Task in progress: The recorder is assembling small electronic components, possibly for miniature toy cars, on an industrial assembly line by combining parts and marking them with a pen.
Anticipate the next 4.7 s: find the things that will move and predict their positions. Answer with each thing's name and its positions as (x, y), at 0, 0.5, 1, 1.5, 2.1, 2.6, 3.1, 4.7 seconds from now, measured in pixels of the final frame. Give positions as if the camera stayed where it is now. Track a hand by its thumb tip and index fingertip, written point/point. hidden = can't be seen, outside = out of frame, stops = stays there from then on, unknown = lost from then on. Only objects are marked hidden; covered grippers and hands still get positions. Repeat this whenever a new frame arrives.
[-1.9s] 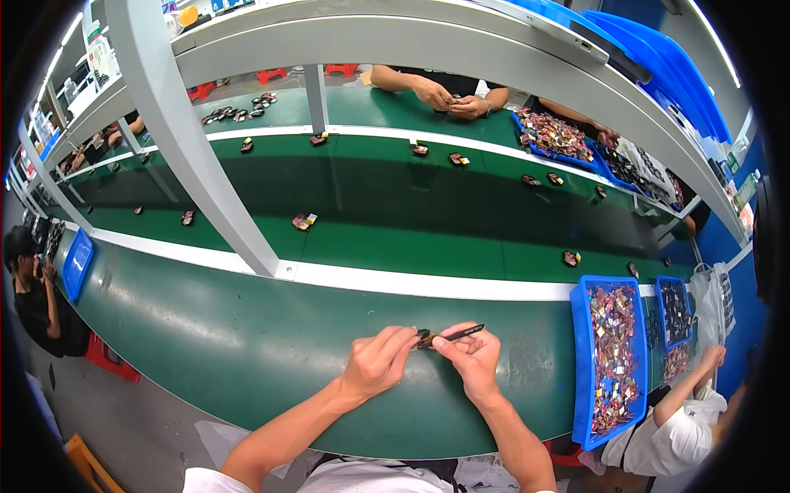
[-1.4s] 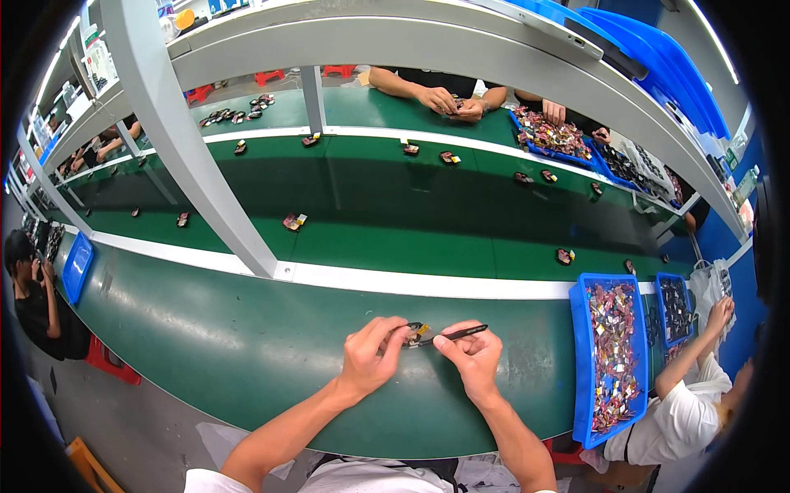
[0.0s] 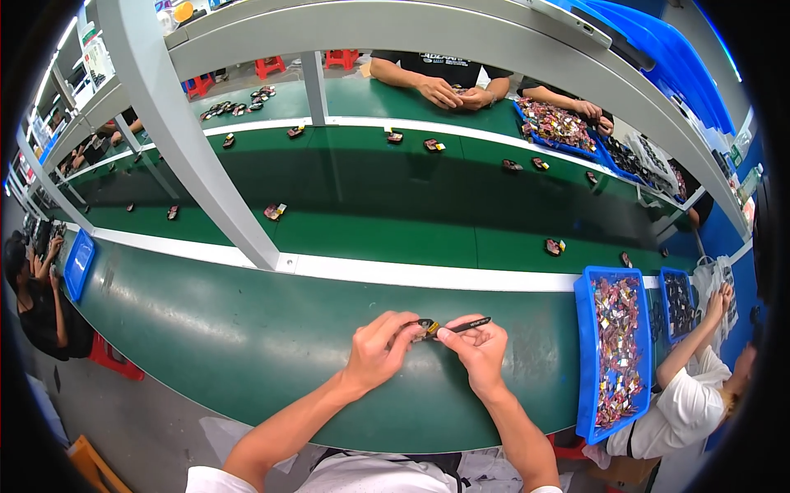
black tweezers: (459, 328) (461, 329) (461, 339) (459, 343) (459, 344) (455, 349) (450, 363) (438, 344)
small black electronic module with battery: (426, 329) (423, 329) (426, 328) (425, 328) (423, 331) (426, 334) (424, 337) (328, 213)
small black electronic module with battery: (554, 246) (554, 246) (554, 246) (554, 246) (554, 246) (554, 246) (554, 246) (505, 244)
left hand: (413, 325)/(415, 319) (412, 324)/(415, 315) (413, 323)/(420, 315) (412, 323)/(418, 313) (409, 324)/(414, 315) (412, 326)/(417, 317) (415, 326)/(418, 320) (470, 229)/(464, 230)
right hand: (443, 332)/(448, 326) (441, 333)/(448, 327) (442, 337)/(450, 335) (439, 341)/(449, 340) (439, 343)/(450, 337) (434, 348)/(444, 345) (435, 354)/(432, 354) (427, 337)/(431, 335)

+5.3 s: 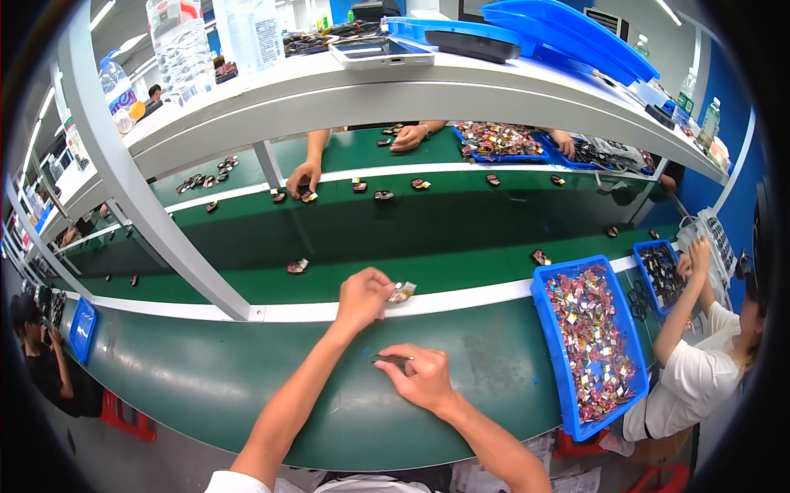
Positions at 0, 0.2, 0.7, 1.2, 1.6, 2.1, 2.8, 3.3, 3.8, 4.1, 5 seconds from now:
black tweezers: (393, 360) (401, 354) (411, 351) (413, 350) (414, 347) (417, 346) (414, 357) (409, 360) (407, 357) (406, 359) (402, 375)
small black electronic module with battery: (400, 292) (362, 334) (352, 348) (351, 349) (354, 349) (355, 348) (353, 349) (352, 348) (349, 346) (351, 346) (357, 352)
left hand: (391, 287)/(387, 289) (364, 329)/(362, 326) (373, 351)/(370, 344) (373, 351)/(371, 343) (374, 353)/(374, 343) (373, 355)/(373, 345) (370, 349)/(380, 345) (369, 350)/(378, 341) (368, 349)/(375, 339) (368, 350)/(375, 339) (376, 356)/(378, 344)
right hand: (382, 361)/(387, 357) (387, 360)/(392, 354) (400, 352)/(406, 348) (399, 354)/(405, 349) (403, 352)/(407, 347) (404, 352)/(407, 347) (397, 359)/(401, 355) (394, 360)/(399, 357) (393, 359)/(399, 352) (391, 361)/(396, 355) (386, 369)/(386, 370)

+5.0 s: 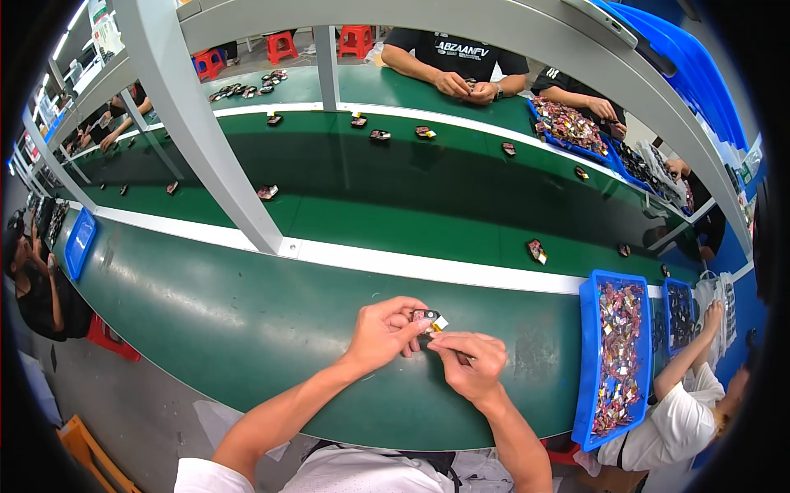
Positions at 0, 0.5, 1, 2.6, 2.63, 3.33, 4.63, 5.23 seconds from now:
black tweezers: (454, 351) (449, 346) (442, 335) (449, 328) (451, 328) (452, 331) (460, 325) (462, 338)
small black electronic module with battery: (431, 325) (452, 330) (380, 205) (278, 198) stops
small black electronic module with battery: (537, 251) (537, 251) (537, 251) (421, 322) (421, 322) (422, 325) (427, 327) (428, 327)
left hand: (424, 323)/(426, 310) (417, 317)/(417, 307) (367, 182)/(354, 184) (405, 312)/(407, 306) (406, 312)/(407, 305) (411, 320)/(412, 311) (414, 325)/(415, 314) (413, 323)/(418, 314)
right hand: (436, 341)/(438, 343) (429, 337)/(435, 337) (430, 328)/(437, 327) (435, 332)/(442, 327) (438, 331)/(445, 325) (436, 332)/(444, 325) (445, 328)/(450, 323) (440, 336)/(448, 333)

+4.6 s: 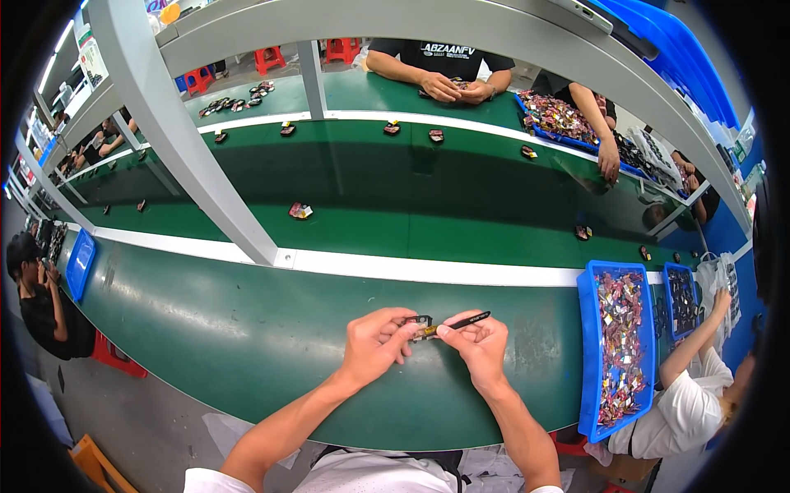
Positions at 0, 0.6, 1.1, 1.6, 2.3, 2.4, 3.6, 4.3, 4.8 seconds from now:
black tweezers: (458, 324) (460, 337) (455, 339) (451, 344) (446, 346) (446, 346) (443, 362) (439, 344) (435, 344)
small black electronic module with battery: (422, 328) (423, 328) (421, 328) (420, 334) (419, 331) (419, 331) (418, 332) (401, 310) (339, 212)
left hand: (411, 327)/(412, 316) (411, 325)/(416, 316) (409, 325)/(412, 314) (409, 326)/(414, 320) (407, 325)/(413, 318) (407, 325)/(413, 318) (414, 326)/(413, 319) (399, 306)/(397, 301) (342, 195)/(327, 191)
right hand: (442, 328)/(448, 323) (438, 336)/(446, 333) (437, 338)/(444, 334) (432, 344)/(439, 342) (429, 346)/(437, 342) (428, 346)/(436, 342) (427, 351)/(425, 353) (423, 339)/(430, 338) (424, 335)/(430, 334)

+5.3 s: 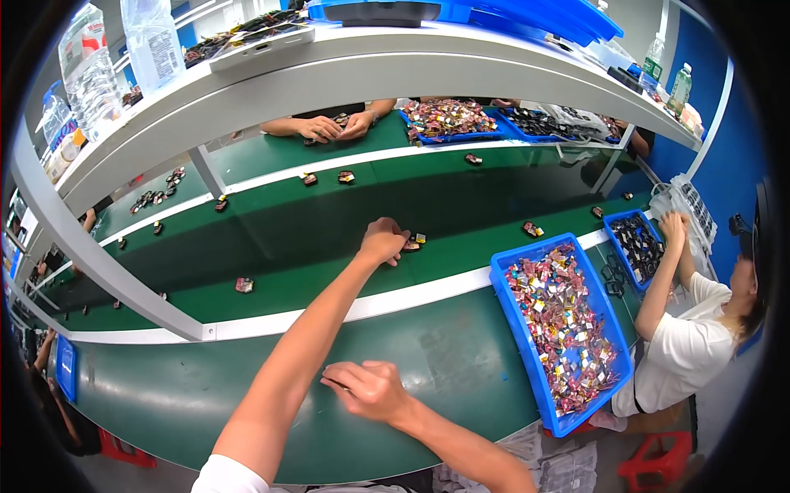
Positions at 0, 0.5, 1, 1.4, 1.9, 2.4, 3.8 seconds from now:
black tweezers: (341, 386) (343, 384) (366, 348) (365, 360) (367, 359) (368, 353) (368, 368)
small black electronic module with battery: (411, 243) (388, 261) (282, 372) (264, 369) stops
left hand: (410, 232)/(403, 237) (388, 252)/(379, 252) (323, 348)/(325, 347) (327, 355)/(329, 351) (328, 357)/(329, 353) (331, 359)/(332, 352) (327, 357)/(338, 349)
right hand: (333, 377)/(333, 374) (332, 380)/(335, 377) (353, 353)/(358, 346) (351, 364)/(357, 358) (355, 363)/(363, 362) (355, 357)/(360, 352) (348, 369)/(352, 367)

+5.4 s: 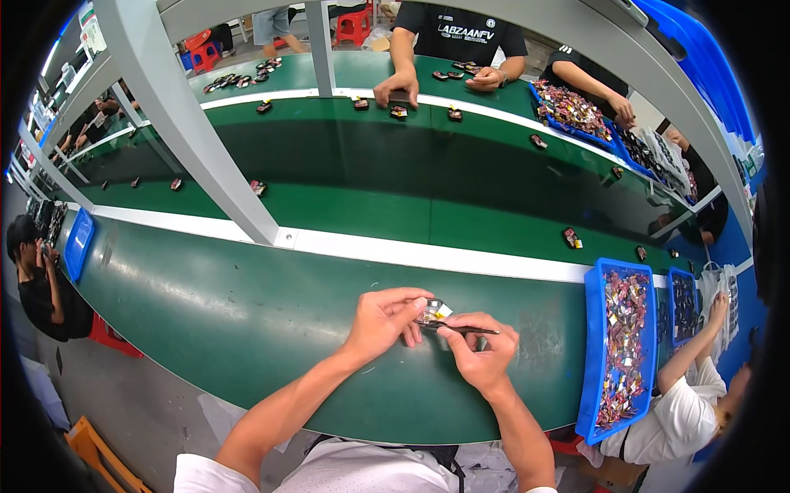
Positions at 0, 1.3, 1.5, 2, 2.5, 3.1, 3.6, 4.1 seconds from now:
small black electronic module with battery: (433, 313) (434, 316) (433, 316) (435, 313) (433, 312) (431, 313) (417, 285) (369, 192)
left hand: (420, 301)/(431, 299) (423, 303)/(431, 299) (422, 306)/(432, 301) (429, 311)/(434, 298) (429, 309)/(429, 297) (427, 309)/(426, 300) (410, 283)/(409, 275) (379, 167)/(362, 163)
right hand: (444, 327)/(452, 321) (444, 329)/(449, 329) (443, 331)/(447, 335) (443, 329)/(445, 331) (440, 329)/(444, 331) (439, 330)/(440, 334) (440, 322)/(447, 321) (438, 316)/(444, 316)

